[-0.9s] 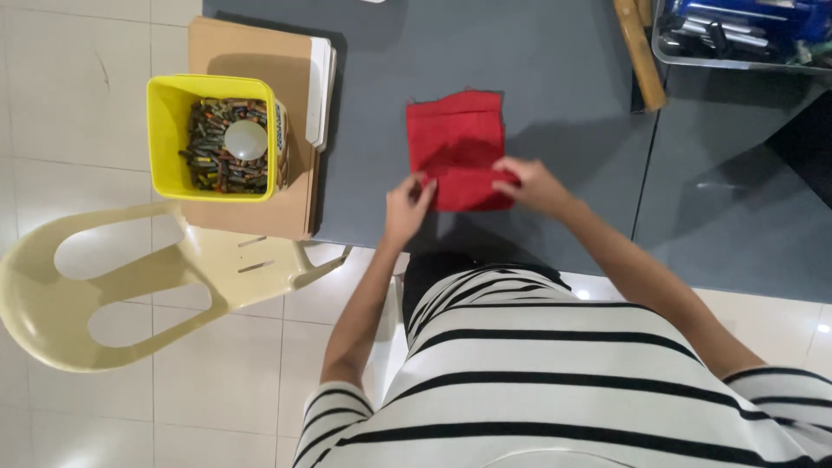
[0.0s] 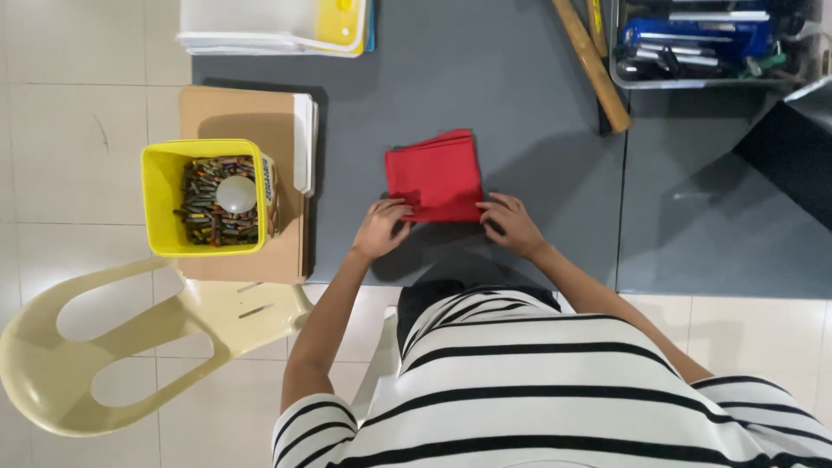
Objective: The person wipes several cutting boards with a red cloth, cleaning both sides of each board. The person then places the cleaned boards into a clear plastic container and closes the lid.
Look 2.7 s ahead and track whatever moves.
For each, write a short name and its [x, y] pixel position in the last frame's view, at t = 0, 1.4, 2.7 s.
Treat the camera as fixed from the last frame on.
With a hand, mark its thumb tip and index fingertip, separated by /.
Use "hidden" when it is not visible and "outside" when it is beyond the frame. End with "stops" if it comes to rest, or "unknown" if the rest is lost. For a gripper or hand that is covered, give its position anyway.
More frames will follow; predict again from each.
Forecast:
red cloth: [434, 177] [504, 223] [418, 46]
left hand: [408, 226]/[411, 213] [499, 226]/[515, 202] [455, 39]/[444, 4]
right hand: [485, 230]/[482, 218] [593, 158]/[611, 142] [595, 201]/[618, 184]

